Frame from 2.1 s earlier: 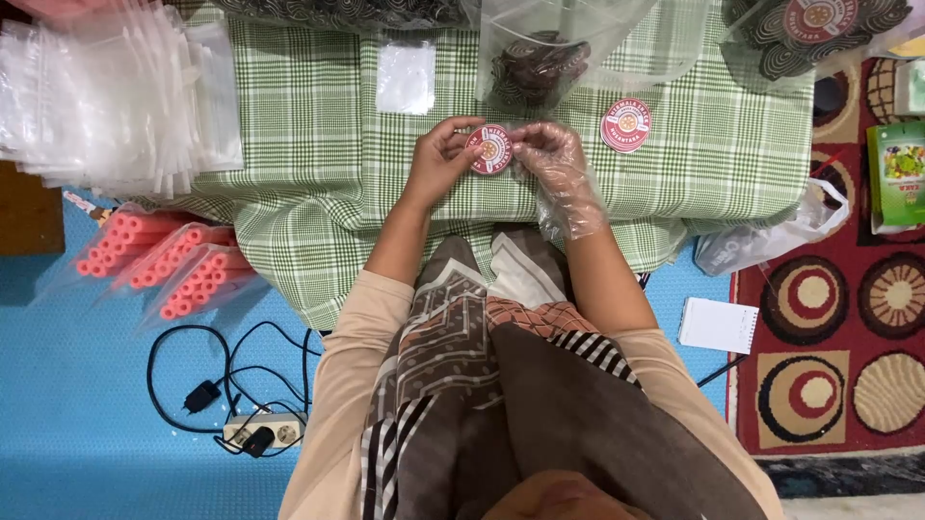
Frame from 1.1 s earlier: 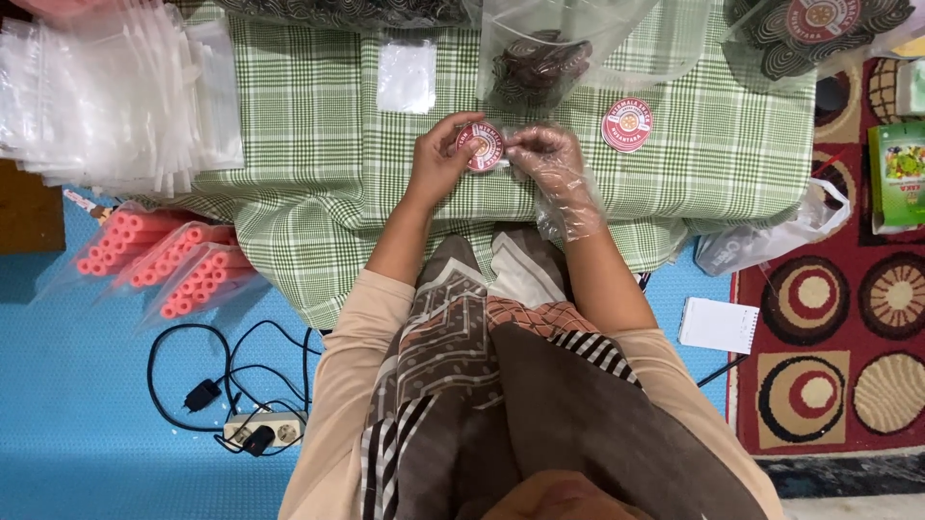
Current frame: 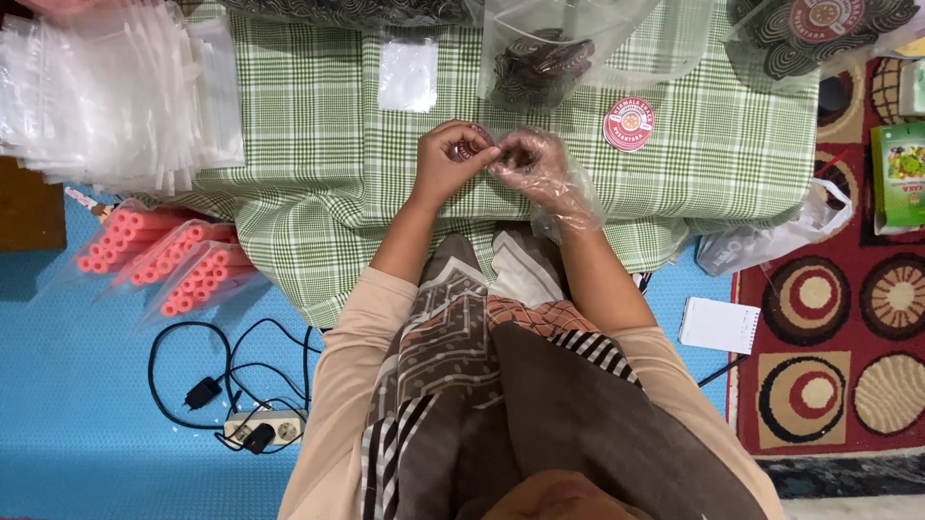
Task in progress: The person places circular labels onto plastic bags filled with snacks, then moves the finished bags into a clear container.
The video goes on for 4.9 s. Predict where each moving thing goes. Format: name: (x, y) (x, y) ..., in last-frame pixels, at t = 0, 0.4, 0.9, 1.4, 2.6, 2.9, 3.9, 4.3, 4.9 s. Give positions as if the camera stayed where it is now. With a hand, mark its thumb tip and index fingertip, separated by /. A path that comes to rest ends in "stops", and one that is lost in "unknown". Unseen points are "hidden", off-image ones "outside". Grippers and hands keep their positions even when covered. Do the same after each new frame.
round red label: (474, 143) (476, 143) (481, 143) (482, 153) (476, 154) (475, 153) (487, 156) (631, 100) (622, 103)
clear pouch of dark spiral snacks: (545, 55) (545, 55) (545, 55) (545, 55) (545, 55) (545, 55) (545, 55) (545, 55) (542, 75)
left hand: (498, 153)/(486, 149) (490, 146)/(485, 145) (493, 151)/(488, 148) (482, 152)/(475, 108) (479, 149)/(470, 104) (478, 150)/(470, 105) (486, 154)/(479, 118) (518, 106)/(476, 31) (530, 110)/(505, 50)
right hand: (486, 165)/(494, 152) (501, 151)/(499, 143) (487, 151)/(492, 139) (494, 157)/(503, 153) (477, 160)/(491, 150) (479, 162)/(490, 155) (495, 162)/(504, 150) (641, 109)/(648, 112) (639, 112)/(642, 110)

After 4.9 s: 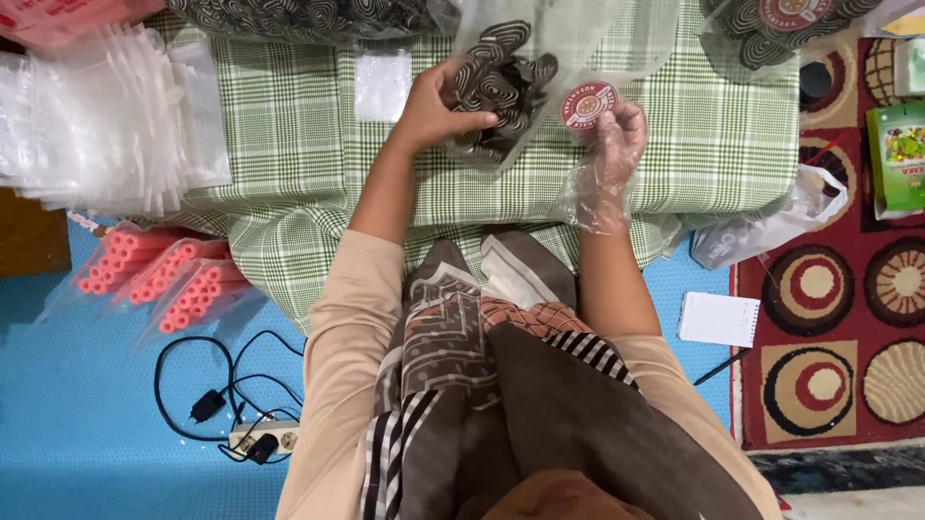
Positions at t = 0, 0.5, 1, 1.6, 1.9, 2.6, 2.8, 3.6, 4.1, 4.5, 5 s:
round red label: (588, 107) (605, 94) (548, 146) (495, 180) (512, 166) (472, 199) (469, 198) (453, 201) (458, 171) (478, 149) (467, 160)
clear pouch of dark spiral snacks: (506, 84) (455, 159) (455, 172) (463, 181) (462, 180) (463, 192) (461, 192) (462, 192) (471, 154) (478, 141) (466, 152)
left hand: (497, 118)/(471, 60) (422, 190)/(430, 158) (417, 204)/(439, 161) (427, 202)/(447, 166) (425, 204)/(445, 170) (427, 212)/(446, 180) (429, 213)/(447, 181) (431, 218)/(430, 186) (435, 192)/(444, 146) (473, 181)/(442, 124) (463, 98)/(458, 85)
right hand: (604, 114)/(608, 113) (610, 105)/(625, 96) (564, 143)/(567, 124) (520, 166)/(516, 158) (528, 160)/(525, 151) (487, 193)/(490, 192) (495, 190)/(493, 197) (477, 195)/(484, 186) (582, 92)/(590, 80) (497, 95)/(490, 86) (470, 88)/(464, 88)

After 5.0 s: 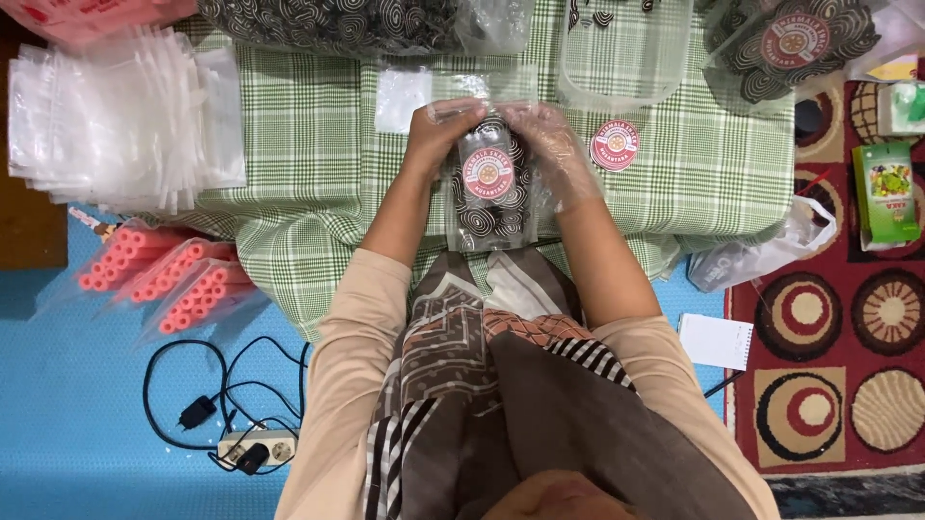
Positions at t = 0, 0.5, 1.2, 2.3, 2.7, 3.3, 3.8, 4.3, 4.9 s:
left hand: (485, 113)/(480, 102) (474, 119)/(472, 104) (471, 116)/(471, 102) (470, 117)/(469, 103) (473, 120)/(469, 103) (477, 126)/(476, 108) (479, 127)/(478, 109) (454, 106)/(457, 110) (456, 109)/(458, 113)
right hand: (499, 103)/(489, 103) (496, 122)/(494, 108) (500, 116)/(500, 113) (503, 111)/(510, 116) (504, 106)/(513, 111) (498, 115)/(507, 116) (487, 118)/(495, 117) (501, 110)/(510, 107) (505, 113)/(522, 110)

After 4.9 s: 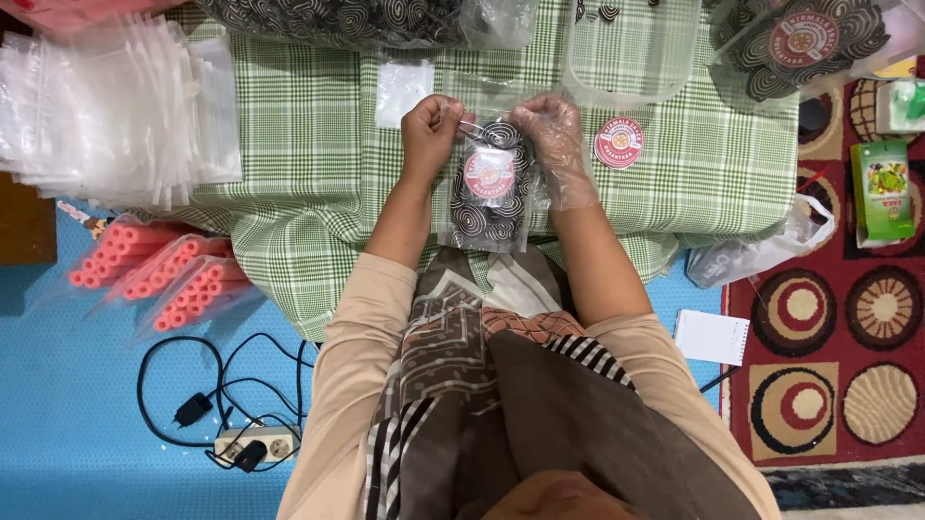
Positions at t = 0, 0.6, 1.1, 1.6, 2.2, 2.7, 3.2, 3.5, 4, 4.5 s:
round red label: (488, 173) (491, 177) (492, 176) (493, 180) (488, 182) (487, 190) (488, 193) (488, 193) (485, 187) (484, 183)
left hand: (460, 105)/(462, 110) (463, 111)/(463, 109) (460, 105)/(454, 111) (477, 117)/(473, 114) (478, 117)/(475, 112) (485, 126)/(480, 122) (487, 132)/(484, 125) (490, 134)/(485, 129) (481, 123)/(476, 120) (477, 118)/(473, 116)
right hand: (512, 110)/(528, 107) (511, 112)/(525, 110) (513, 112)/(531, 107) (512, 115)/(531, 109) (501, 120)/(509, 116) (489, 120)/(496, 113) (490, 133)/(501, 122) (489, 134)/(500, 124) (493, 126)/(501, 119) (496, 115)/(512, 118)

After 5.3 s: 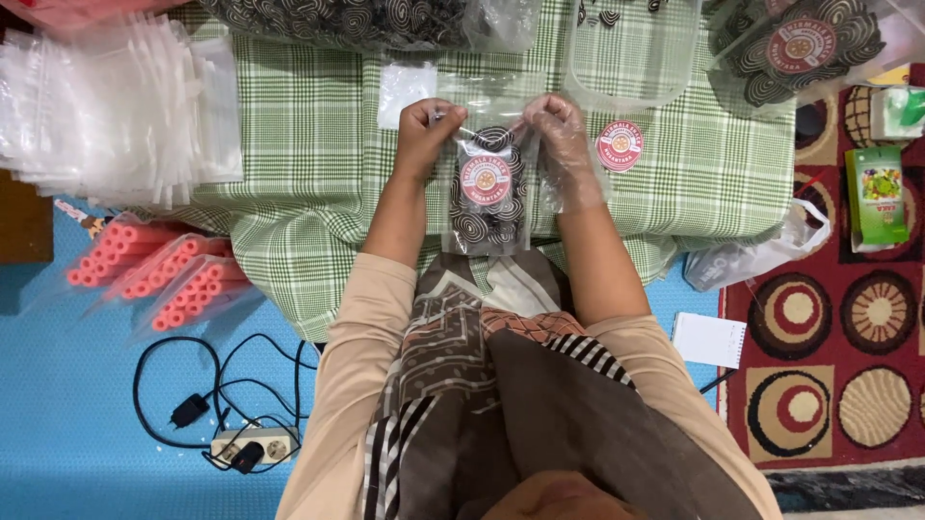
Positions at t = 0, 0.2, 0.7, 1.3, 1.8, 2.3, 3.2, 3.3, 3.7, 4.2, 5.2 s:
round red label: (486, 179) (484, 185) (463, 176) (437, 154) (446, 158) (452, 165) (457, 172) (458, 172) (460, 174) (462, 177) (467, 181)
clear pouch of dark spiral snacks: (487, 170) (487, 175) (469, 168) (443, 143) (451, 148) (458, 155) (462, 161) stops
left hand: (471, 112)/(465, 120) (479, 114)/(469, 120) (501, 111)/(482, 114) (476, 76)/(465, 87) (486, 84)/(478, 92) (500, 97)/(493, 101) (512, 112)/(503, 116) (512, 113)/(505, 116) (514, 117)/(509, 117) stops
right hand: (522, 117)/(526, 122) (522, 130)/(526, 133) (521, 153)/(530, 153) (495, 151)/(502, 150) (496, 146)/(505, 147) (502, 149)/(510, 153) (504, 144)/(512, 142) (503, 145)/(513, 143) (506, 140)/(514, 135) (510, 137)/(520, 132) (511, 136)/(520, 131)

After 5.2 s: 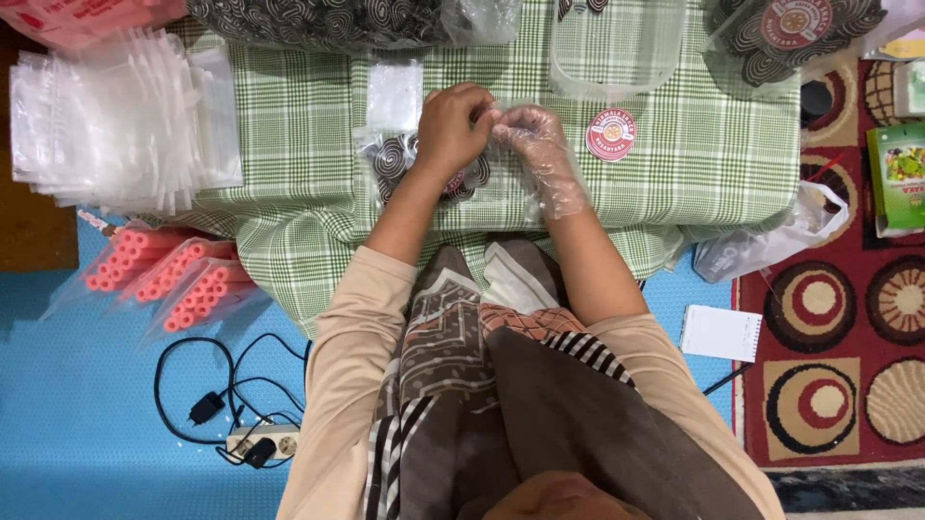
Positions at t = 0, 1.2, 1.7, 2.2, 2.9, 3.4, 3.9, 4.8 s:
round red label: (451, 178) (417, 148) (420, 149) (438, 112) (456, 108) (454, 112) (422, 78) (416, 85)
clear pouch of dark spiral snacks: (447, 163) (426, 132) (430, 134) (442, 94) (454, 91) (450, 94) (413, 64) (405, 67)
left hand: (498, 114)/(495, 112) (440, 58)/(435, 69) (432, 135)/(425, 101) (429, 90)/(412, 65) (459, 133)/(438, 82) (462, 124)/(447, 104) (444, 101)/(421, 77) (455, 108)/(419, 79)
right hand: (493, 130)/(500, 125) (481, 140)/(490, 143) (493, 128)/(501, 135) (475, 154)/(482, 146) (477, 145)/(489, 107) (479, 140)/(484, 112) (489, 114)/(485, 105) (461, 123)/(469, 116)

